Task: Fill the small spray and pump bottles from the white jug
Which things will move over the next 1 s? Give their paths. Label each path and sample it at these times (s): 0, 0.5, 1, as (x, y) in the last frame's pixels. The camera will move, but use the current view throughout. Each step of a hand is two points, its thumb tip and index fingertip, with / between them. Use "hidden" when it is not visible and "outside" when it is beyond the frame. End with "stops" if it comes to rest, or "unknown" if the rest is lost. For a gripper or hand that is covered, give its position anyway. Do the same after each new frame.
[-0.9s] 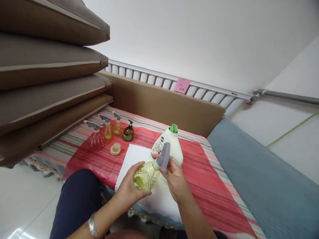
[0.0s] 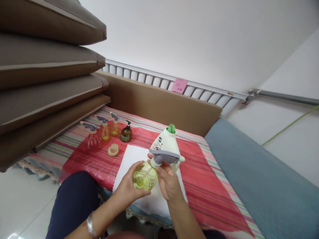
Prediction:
grey and pale green trigger spray head: (165, 157) (167, 163) (160, 165)
left hand: (150, 190)/(143, 162) (150, 192)/(144, 163) (148, 196)/(145, 165)
right hand: (158, 166)/(156, 157) (156, 171)/(156, 155) (160, 173)/(156, 156)

